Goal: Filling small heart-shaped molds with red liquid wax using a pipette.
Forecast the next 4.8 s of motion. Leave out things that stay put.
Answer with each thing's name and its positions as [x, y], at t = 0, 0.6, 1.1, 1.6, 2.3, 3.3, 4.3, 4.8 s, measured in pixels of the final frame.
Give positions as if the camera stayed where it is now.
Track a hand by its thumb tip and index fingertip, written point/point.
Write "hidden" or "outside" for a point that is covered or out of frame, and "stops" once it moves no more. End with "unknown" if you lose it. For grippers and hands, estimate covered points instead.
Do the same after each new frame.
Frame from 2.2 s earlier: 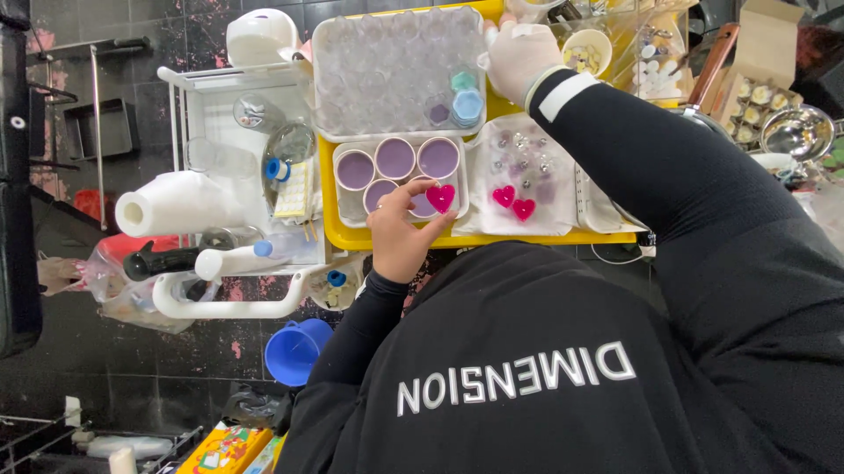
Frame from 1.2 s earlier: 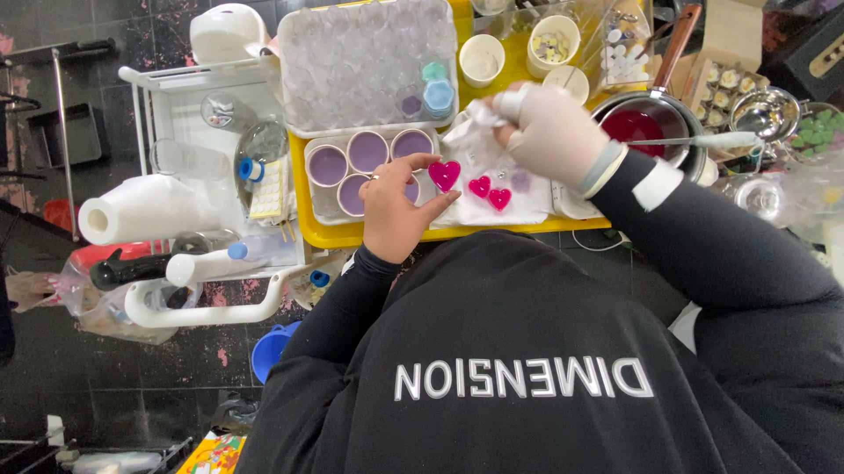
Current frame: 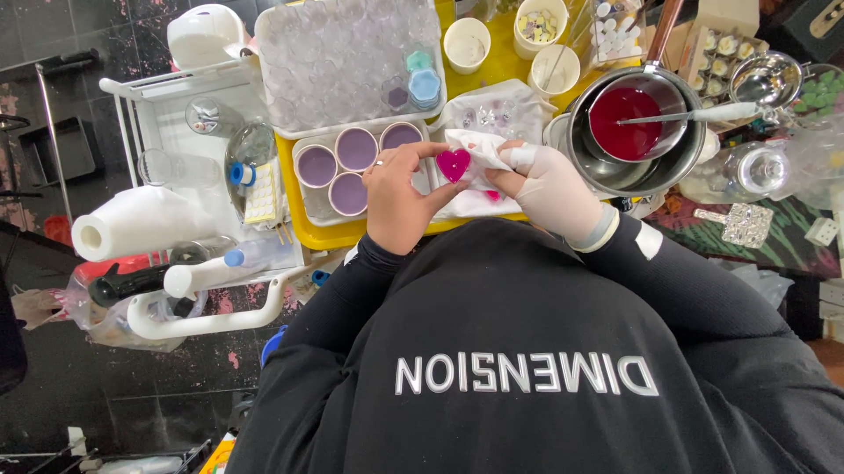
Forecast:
pink heart-shaped candle: [454, 165] [443, 163] [443, 162] [448, 161] [439, 148] [423, 153] [481, 180] [494, 176]
crumpled white tissue: [480, 153] [489, 123] [471, 141] [490, 141] [466, 11] [456, 39] [439, 55] [439, 55]
left hand: [467, 187]/[445, 151] [459, 188]/[436, 150] [459, 186]/[436, 149] [464, 185]/[440, 148] [455, 172]/[429, 138] [444, 176]/[418, 147] [482, 198]/[474, 168] [491, 193]/[483, 167]
right hand: [488, 177]/[484, 174] [530, 119]/[515, 106] [486, 170]/[469, 157] [515, 161]/[500, 151] [484, 8]/[486, 9] [460, 9]/[466, 3] [681, 170]/[664, 150] [695, 205]/[676, 186]

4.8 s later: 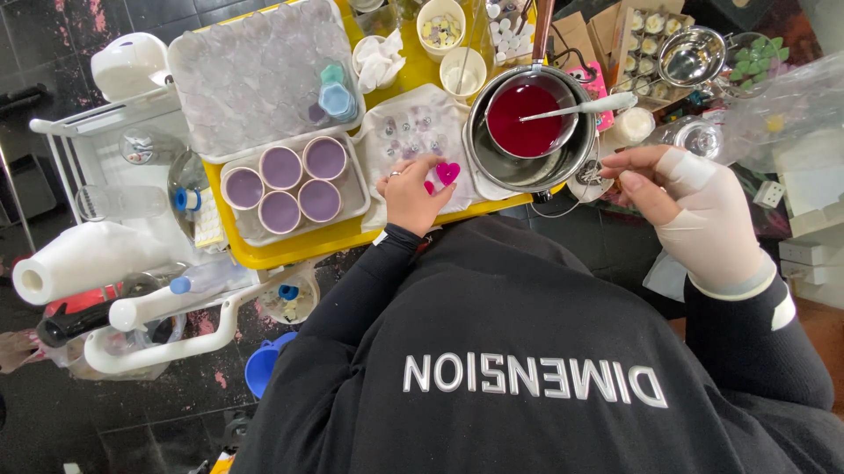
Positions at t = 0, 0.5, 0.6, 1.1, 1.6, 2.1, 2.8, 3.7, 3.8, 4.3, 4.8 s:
clear heart-shaped mold with wick: hidden hidden hidden hidden hidden hidden hidden [427, 172] [432, 165] [467, 172] [499, 194]
left hand: [453, 188]/[441, 164] [454, 184]/[443, 163] [454, 182]/[444, 163] [451, 185]/[442, 162] [456, 190]/[441, 162] [450, 182]/[439, 162] [424, 181]/[401, 165] [431, 181]/[412, 160] [442, 181]/[419, 151] [478, 195]/[438, 138] [462, 177]/[504, 157]
right hand: [630, 177]/[612, 161] [631, 162]/[612, 149] [632, 164]/[613, 150] [625, 167]/[605, 155] [613, 171]/[595, 157] [608, 172]/[590, 159] [600, 156]/[582, 147] [523, 174]/[518, 156] [488, 187]/[476, 147] [471, 198]/[453, 153] [492, 226]/[496, 175]

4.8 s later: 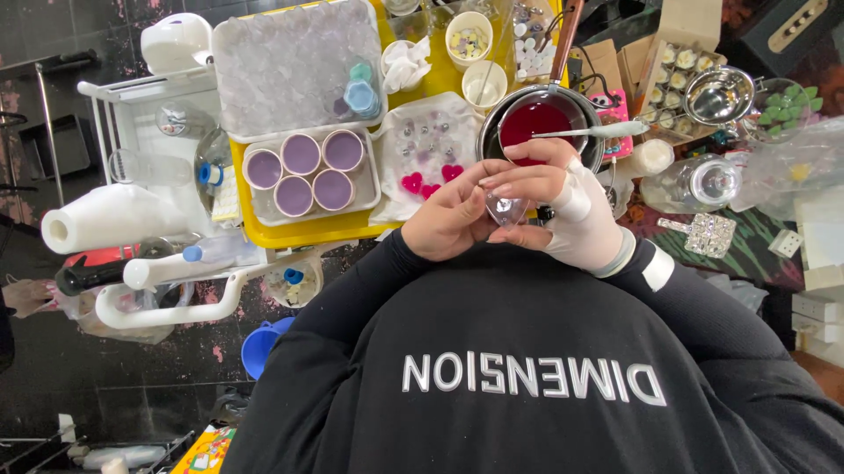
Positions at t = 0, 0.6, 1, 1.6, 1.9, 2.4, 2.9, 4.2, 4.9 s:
clear heart-shaped mold with wick: [506, 205] [501, 205] [496, 204] [503, 204] [504, 203] [510, 197] [489, 201] [421, 222] [463, 225]
left hand: [473, 184]/[517, 171] [473, 190]/[507, 186] [469, 185]/[501, 179] [473, 188]/[506, 181] [474, 186]/[506, 180] [479, 187]/[514, 162] [485, 214]/[495, 177] [417, 238]/[426, 210] [455, 248]/[477, 211]
right hand: [495, 235]/[506, 187] [493, 233]/[510, 208] [495, 229]/[515, 192] [499, 226]/[508, 208] [497, 226]/[507, 208] [504, 221]/[526, 182] [591, 180]/[612, 148] [613, 132]/[602, 134] [648, 129]/[634, 133]

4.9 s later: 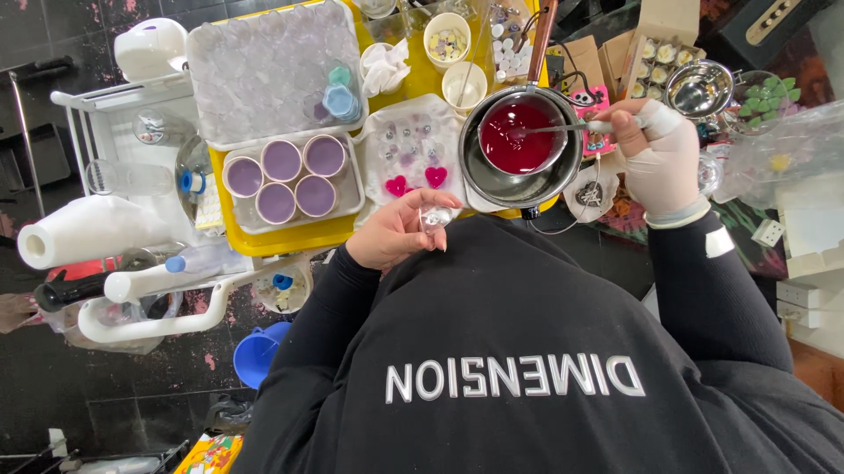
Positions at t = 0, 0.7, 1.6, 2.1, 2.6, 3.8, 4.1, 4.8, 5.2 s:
clear heart-shaped mold with wick: [437, 217] [439, 210] [441, 227] [457, 218] [459, 211] [463, 162] [475, 145] [504, 139] [508, 137]
long metal spoon with white handle: [570, 128] [569, 125] [566, 129] [574, 130] [567, 127] [558, 127] [578, 121] [597, 127] [592, 135]
left hand: [429, 240]/[451, 203] [441, 228]/[452, 191] [451, 255]/[446, 212] [470, 246]/[463, 204] [466, 233]/[470, 195] [472, 183]/[455, 144] [480, 169]/[466, 131] [509, 162]/[496, 124] [512, 162]/[499, 123]
right hand: [614, 114]/[603, 119] [621, 111]/[609, 114] [624, 111]/[607, 116] [606, 112]/[592, 120] [621, 103]/[603, 114] [622, 101]/[604, 115] [657, 101]/[633, 116] [698, 105]/[669, 121] [666, 133]/[648, 148]

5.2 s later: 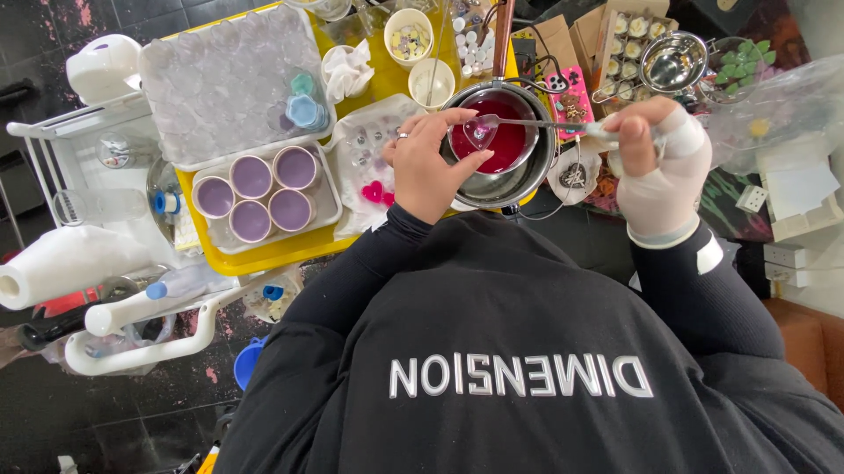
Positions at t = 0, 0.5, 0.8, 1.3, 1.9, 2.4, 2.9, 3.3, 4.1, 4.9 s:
clear heart-shaped mold with wick: [480, 132] [477, 134] [471, 138] [467, 145] [471, 146] [465, 148] [443, 140] [466, 129] [488, 126] [473, 134]
long metal spoon with white handle: [561, 125] [562, 134] [590, 108] [562, 120] [561, 116] [543, 113] [535, 113] [574, 100] [565, 128] [559, 113]
left hand: [486, 157]/[469, 119] [483, 157]/[467, 119] [478, 163]/[461, 124] [471, 170]/[470, 142] [473, 169]/[470, 136] [471, 172]/[455, 133] [452, 162]/[432, 122] [475, 154]/[457, 115] [496, 152]/[479, 114] [481, 159]/[464, 120]
right hand: [635, 116]/[620, 131] [611, 154]/[614, 159] [685, 98]/[660, 115] [618, 96]/[604, 107] [618, 94]/[603, 104] [578, 89]/[567, 100] [601, 81]/[584, 99] [666, 71]/[642, 89] [622, 120]/[617, 138] [589, 91]/[578, 100]

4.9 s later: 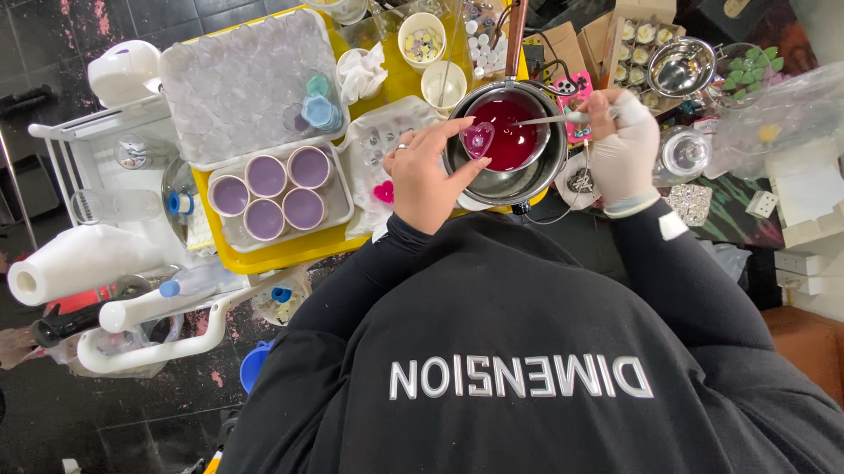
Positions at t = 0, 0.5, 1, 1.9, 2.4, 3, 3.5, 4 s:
long metal spoon with white handle: [564, 118] [552, 121] [594, 112] [572, 136] [568, 117] [551, 119] [591, 109] [583, 122]
left hand: [486, 163]/[469, 124] [482, 163]/[465, 123] [495, 157]/[481, 118] [499, 157]/[484, 121] [482, 157]/[465, 121] [482, 163]/[463, 124] [491, 160]/[476, 123] [500, 155]/[486, 116]
right hand: [594, 97]/[583, 106] [615, 90]/[600, 109] [694, 80]/[669, 99] [615, 143]/[615, 156] [610, 94]/[602, 104] [615, 86]/[599, 102] [695, 79]/[667, 103] [667, 100]/[643, 123]

